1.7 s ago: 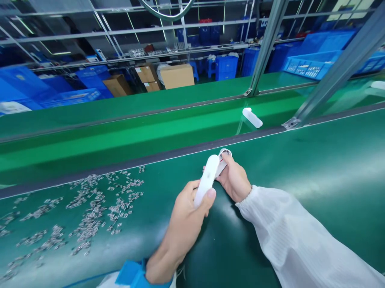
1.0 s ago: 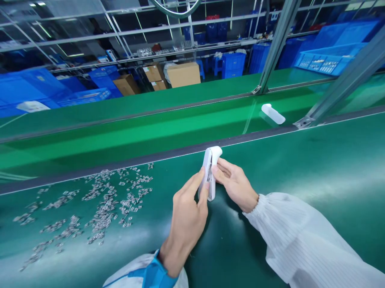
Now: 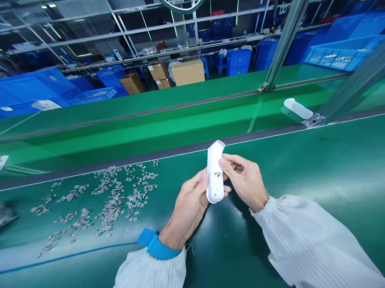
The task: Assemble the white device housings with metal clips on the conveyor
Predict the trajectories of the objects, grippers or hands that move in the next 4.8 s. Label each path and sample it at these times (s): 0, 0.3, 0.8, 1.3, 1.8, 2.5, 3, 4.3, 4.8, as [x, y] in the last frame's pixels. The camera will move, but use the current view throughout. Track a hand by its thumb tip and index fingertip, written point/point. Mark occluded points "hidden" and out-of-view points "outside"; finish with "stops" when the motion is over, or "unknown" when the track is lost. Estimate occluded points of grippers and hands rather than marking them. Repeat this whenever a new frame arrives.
white two-part device housing: [215, 172] [214, 170] [217, 168] [224, 171] [222, 170] [212, 177] [207, 174] [212, 183] [236, 149]
left hand: [212, 174]/[218, 164] [208, 173]/[220, 166] [208, 171]/[215, 161] [215, 173]/[222, 162] [212, 173]/[221, 163] [220, 184]/[218, 190] [213, 181]/[212, 179] [236, 212]/[236, 189] unknown
right hand: [220, 162]/[219, 156] [221, 162]/[222, 154] [217, 164]/[219, 160] [217, 164]/[215, 163] [215, 169]/[218, 162] [234, 154]/[218, 156] [233, 155]/[217, 154] [220, 161]/[225, 165] [223, 153]/[225, 152]

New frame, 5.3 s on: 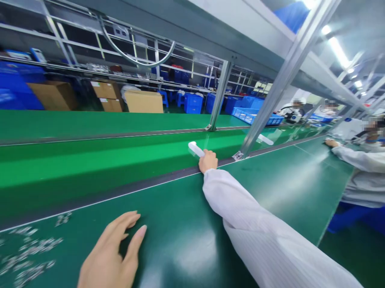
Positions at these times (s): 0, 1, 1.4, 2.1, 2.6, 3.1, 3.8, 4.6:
white two-part device housing: [197, 150] [244, 156] stops
left hand: [144, 226]/[140, 216] outside outside [145, 235]/[154, 229] [141, 236]/[150, 229] [138, 237]/[149, 231] [136, 239]/[149, 231] [61, 163]/[61, 163]
right hand: [201, 155]/[204, 151] [158, 231]/[162, 217] [159, 230]/[162, 218] [151, 229]/[139, 221] [145, 234]/[136, 226] [143, 234]/[135, 226] [142, 236]/[133, 228] [150, 227]/[143, 221]

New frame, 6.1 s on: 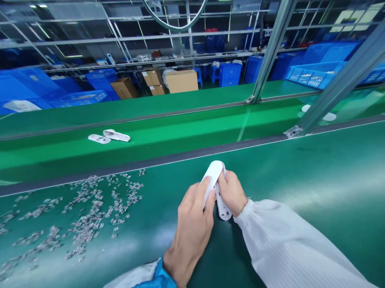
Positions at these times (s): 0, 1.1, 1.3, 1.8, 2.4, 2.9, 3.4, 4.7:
white two-part device housing: [215, 184] [206, 181] [201, 181] [201, 181] [188, 191] [204, 179] [218, 129] [268, 129]
white two-part device housing: [112, 136] [112, 136] [112, 136] [112, 136] [112, 136] [112, 136] [112, 136] [149, 126]
left hand: [209, 192]/[210, 178] [208, 187]/[209, 173] [199, 179]/[209, 174] [206, 191]/[207, 188] [200, 183]/[203, 208] [215, 193]/[217, 189] [188, 187]/[189, 179] [174, 223]/[181, 216]
right hand: [214, 164]/[215, 182] [210, 172]/[207, 166] [211, 172]/[210, 164] [225, 161]/[208, 165] [217, 166]/[200, 168] [210, 168]/[206, 173] [226, 139]/[225, 130] [180, 125]/[184, 127]

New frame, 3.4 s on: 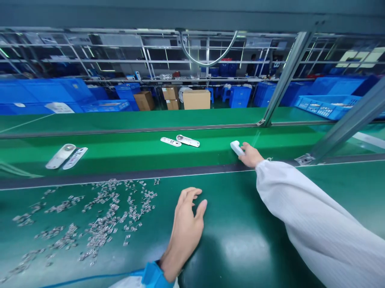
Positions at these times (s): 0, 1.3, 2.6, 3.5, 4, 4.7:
white two-part device housing: [238, 150] [290, 158] stops
white two-part device housing: [183, 141] [191, 142] [240, 205] [230, 211] [236, 203] [212, 201]
left hand: [203, 201]/[204, 193] [187, 236]/[195, 230] [230, 221]/[233, 225] [201, 203]/[205, 188] [214, 206]/[214, 189] [214, 209]/[212, 184]
right hand: [240, 158]/[239, 149] [197, 139]/[199, 141] [232, 176]/[224, 187] [230, 178]/[218, 191] [229, 180]/[228, 196] [220, 190]/[213, 178]

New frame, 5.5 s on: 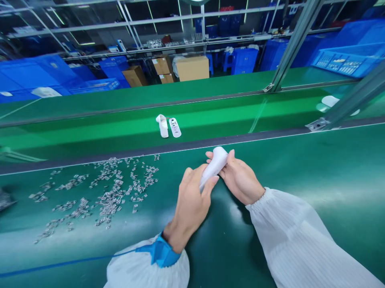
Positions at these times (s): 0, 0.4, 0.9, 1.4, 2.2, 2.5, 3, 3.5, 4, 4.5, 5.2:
white two-part device housing: [214, 168] [215, 167] [206, 175] [227, 175] [226, 120] stops
white two-part device housing: [167, 126] [167, 126] [167, 126] [167, 126] [167, 126] [184, 120] [169, 168] [229, 166] [209, 164] stops
left hand: [213, 176]/[212, 166] [216, 180]/[215, 174] [214, 171]/[211, 195] [248, 206]/[244, 196] [198, 176]/[200, 169] [170, 170]/[160, 161] [188, 166]/[182, 153] [212, 177]/[206, 164] [210, 178]/[213, 163] [215, 182]/[211, 158] [214, 176]/[206, 160]
right hand: [231, 148]/[211, 153] [231, 148]/[214, 151] [217, 161]/[203, 162] [219, 156]/[228, 157] [216, 115]/[222, 111] [200, 116]/[205, 115] [204, 139]/[200, 150] [226, 150]/[225, 164] [216, 158]/[209, 159] [216, 161]/[208, 152] [225, 150]/[215, 150]

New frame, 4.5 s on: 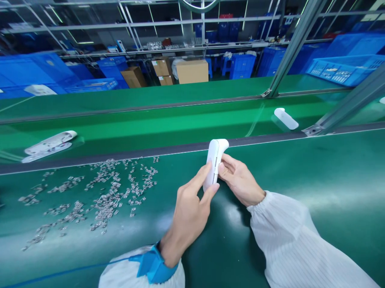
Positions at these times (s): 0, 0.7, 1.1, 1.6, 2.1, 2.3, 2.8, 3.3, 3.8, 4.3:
white two-part device housing: [214, 164] [216, 165] [214, 174] [207, 171] [206, 182] [206, 184] [220, 179] [223, 128] [238, 125] [238, 125]
left hand: [216, 185]/[212, 161] [215, 179]/[206, 162] [215, 182]/[214, 181] [210, 178]/[211, 178] [205, 171]/[216, 188] [203, 169]/[218, 189] [230, 205]/[230, 181] [212, 182]/[213, 176] [201, 179]/[191, 160] [148, 203]/[146, 180]
right hand: [217, 164]/[209, 154] [227, 153]/[216, 153] [230, 155]/[215, 159] [232, 153]/[214, 154] [217, 162]/[203, 168] [215, 166]/[204, 168] [218, 157]/[223, 165] [232, 127]/[230, 128] [238, 138]/[248, 126] [222, 172]/[223, 162]

